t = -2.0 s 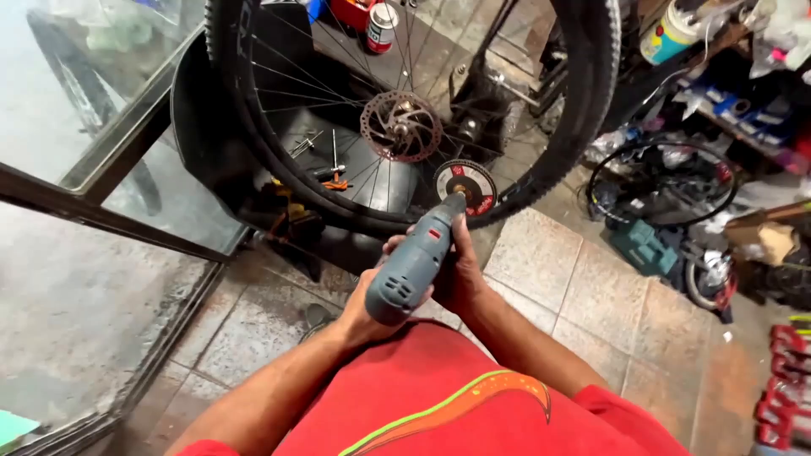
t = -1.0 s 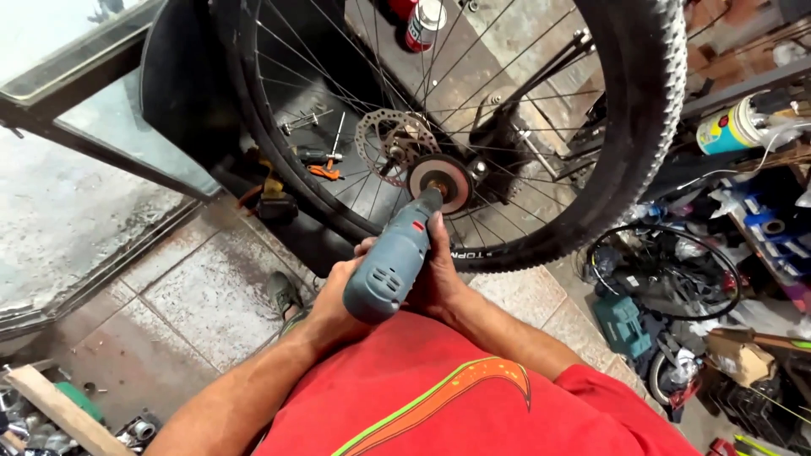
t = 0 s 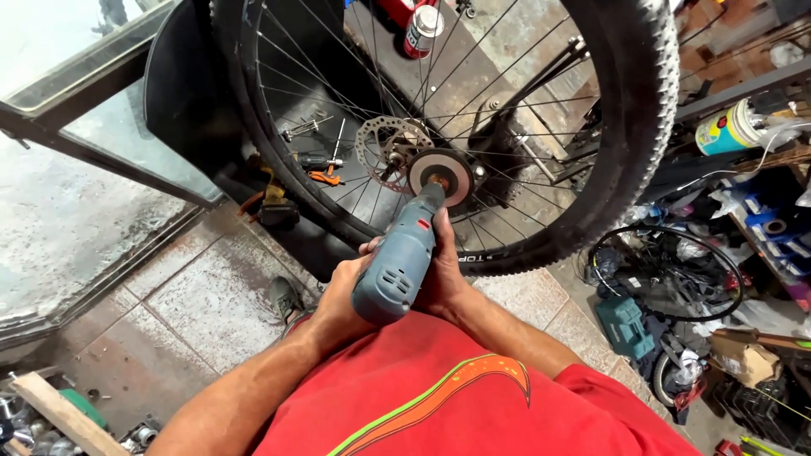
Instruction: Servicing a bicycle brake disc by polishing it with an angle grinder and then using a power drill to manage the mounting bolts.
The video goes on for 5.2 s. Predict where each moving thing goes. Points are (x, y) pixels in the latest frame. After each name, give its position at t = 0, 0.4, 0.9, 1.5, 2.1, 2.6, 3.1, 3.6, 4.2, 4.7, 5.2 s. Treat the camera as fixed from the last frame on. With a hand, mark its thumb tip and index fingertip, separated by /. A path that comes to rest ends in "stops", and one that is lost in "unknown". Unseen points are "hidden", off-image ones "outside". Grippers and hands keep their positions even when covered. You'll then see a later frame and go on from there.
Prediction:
blue-gray power drill with abrasive disc: (409, 242) (405, 235) (405, 235) (400, 235) (403, 229) (403, 224) (395, 219) (403, 226) (406, 231) (410, 238) (411, 241)
left hand: (394, 282)/(395, 279) (394, 285)/(394, 280) (396, 292)/(390, 281) (407, 298)/(384, 258) (407, 296)/(386, 259) (410, 293)/(392, 257) (410, 287)/(393, 254) (407, 290)/(393, 258) (410, 295)/(397, 265) (412, 298)/(401, 271) (411, 300)/(402, 274)
right hand: (446, 216)/(390, 234) (444, 212)/(384, 235) (439, 209)/(381, 236) (428, 196)/(380, 223) (431, 194)/(392, 219) (431, 184)/(395, 215) (416, 178)/(383, 210) (425, 184)/(393, 214) (428, 190)/(397, 219) (428, 197)/(400, 227) (430, 201)/(401, 230)

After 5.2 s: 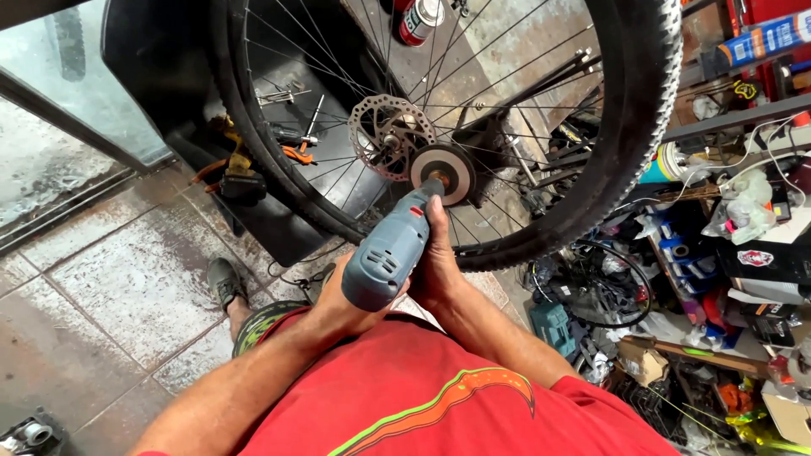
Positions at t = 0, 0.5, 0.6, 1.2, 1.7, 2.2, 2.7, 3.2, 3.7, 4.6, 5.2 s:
blue-gray power drill with abrasive disc: (403, 229) (402, 233) (403, 233) (400, 237) (400, 241) (398, 242) (399, 248) (396, 250) (391, 254) (382, 253) (370, 252)
left hand: (396, 290)/(385, 263) (395, 290)/(384, 267) (395, 291)/(384, 268) (393, 294)/(385, 274) (392, 294)/(385, 277) (389, 296)/(384, 280) (392, 297)/(387, 283) (388, 298)/(384, 288) (382, 308)/(379, 296) (374, 314)/(369, 297) (366, 312)/(361, 296)
right hand: (432, 190)/(395, 217) (429, 193)/(393, 222) (427, 191)/(387, 221) (429, 192)/(387, 226) (426, 197)/(384, 227) (423, 201)/(380, 230) (422, 210)/(377, 238) (420, 213)/(374, 238) (416, 217)/(369, 242) (406, 216)/(359, 244) (393, 214)/(348, 243)

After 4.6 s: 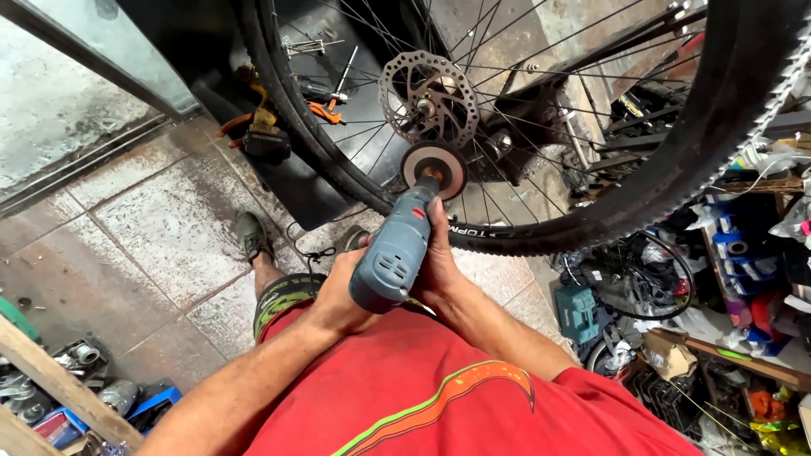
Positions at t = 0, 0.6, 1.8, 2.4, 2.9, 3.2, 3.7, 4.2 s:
blue-gray power drill with abrasive disc: (405, 231) (393, 228) (377, 222) (375, 220) (359, 208) (354, 204) (338, 190) (321, 162)
left hand: (391, 293)/(389, 274) (384, 289)/(380, 271) (371, 280)/(366, 258) (367, 279)/(362, 260) (355, 263)/(348, 248) (353, 254)/(346, 240) (332, 240)/(328, 230) (310, 209)/(312, 202)
right hand: (435, 194)/(382, 219) (421, 191)/(371, 217) (400, 185)/(351, 211) (398, 181)/(345, 212) (384, 171)/(335, 204) (382, 169)/(328, 197) (370, 157)/(320, 183) (358, 130)/(303, 156)

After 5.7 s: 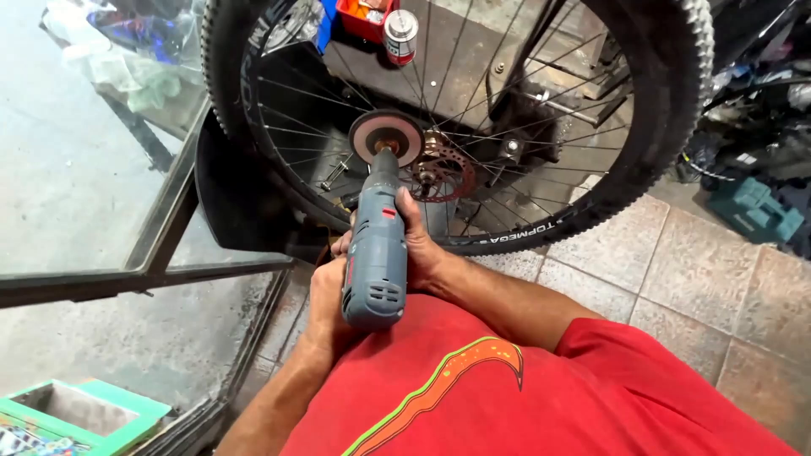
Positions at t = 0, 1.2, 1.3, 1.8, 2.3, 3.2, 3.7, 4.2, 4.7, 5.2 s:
blue-gray power drill with abrasive disc: (379, 228) (400, 227) (399, 226) (387, 231) (412, 236) (404, 229) (392, 230) (374, 230) (362, 231) (354, 233)
left hand: (383, 275)/(367, 287) (394, 269)/(384, 267) (392, 267)/(383, 265) (384, 275)/(376, 271) (417, 268)/(406, 262) (399, 271)/(385, 265) (403, 276)/(382, 271) (403, 267)/(383, 267) (389, 269)/(372, 272) (381, 272)/(364, 277)
right hand: (407, 191)/(352, 222) (439, 193)/(384, 221) (439, 194)/(385, 220) (414, 193)/(377, 221) (435, 197)/(390, 224) (438, 190)/(408, 221) (422, 189)/(389, 222) (387, 184)/(369, 218) (369, 181)/(357, 220) (357, 186)/(346, 227)

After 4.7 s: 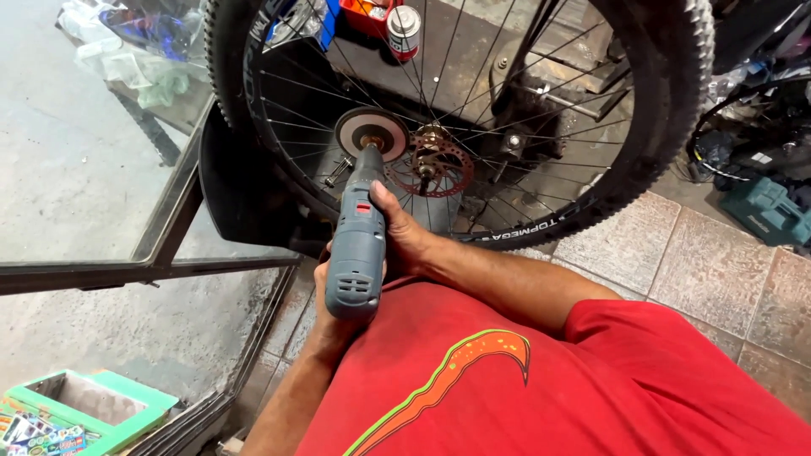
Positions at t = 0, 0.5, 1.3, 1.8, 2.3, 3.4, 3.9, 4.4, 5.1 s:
blue-gray power drill with abrasive disc: (360, 223) (352, 225) (346, 236) (353, 246) (362, 259) (416, 267) (428, 272) (452, 266) (461, 264)
left hand: (388, 262)/(372, 266) (380, 265)/(364, 270) (371, 277)/(359, 280) (374, 284)/(365, 286) (377, 289)/(370, 291) (437, 303)/(430, 303) (450, 298)/(442, 296) (473, 295)/(464, 295) (493, 289)/(483, 292)
right hand: (365, 171)/(353, 211) (353, 176)/(343, 218) (346, 194)/(338, 231) (350, 207)/(345, 242) (358, 222)/(346, 255) (423, 241)/(396, 274) (425, 249)/(415, 278) (458, 236)/(443, 263) (470, 228)/(455, 260)

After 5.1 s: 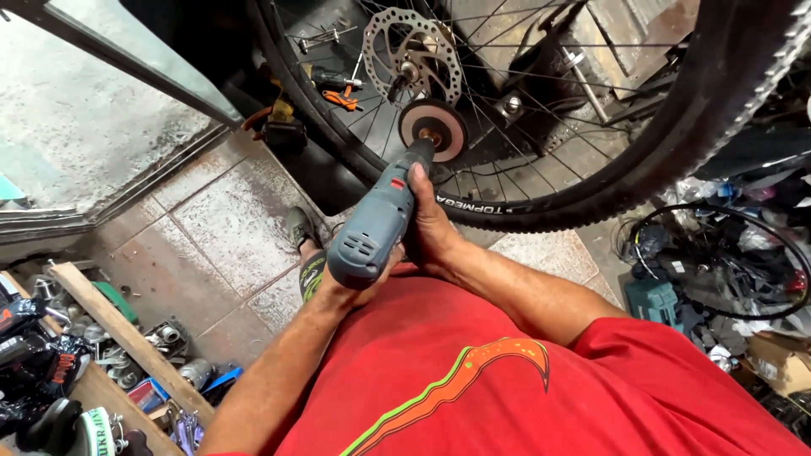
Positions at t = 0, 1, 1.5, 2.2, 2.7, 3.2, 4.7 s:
blue-gray power drill with abrasive disc: (387, 200) (398, 185) (400, 173) (393, 154) (388, 151) (436, 264) outside
left hand: (405, 243)/(393, 242) (425, 235)/(405, 235) (432, 222)/(409, 223) (423, 207)/(404, 238) (421, 205)/(401, 244) (390, 305)/(413, 265) (279, 349)/(287, 333)
right hand: (415, 165)/(382, 192) (431, 144)/(395, 174) (433, 125)/(392, 158) (435, 112)/(390, 145) (434, 116)/(391, 146) (487, 256)/(441, 237) (397, 448)/(414, 454)

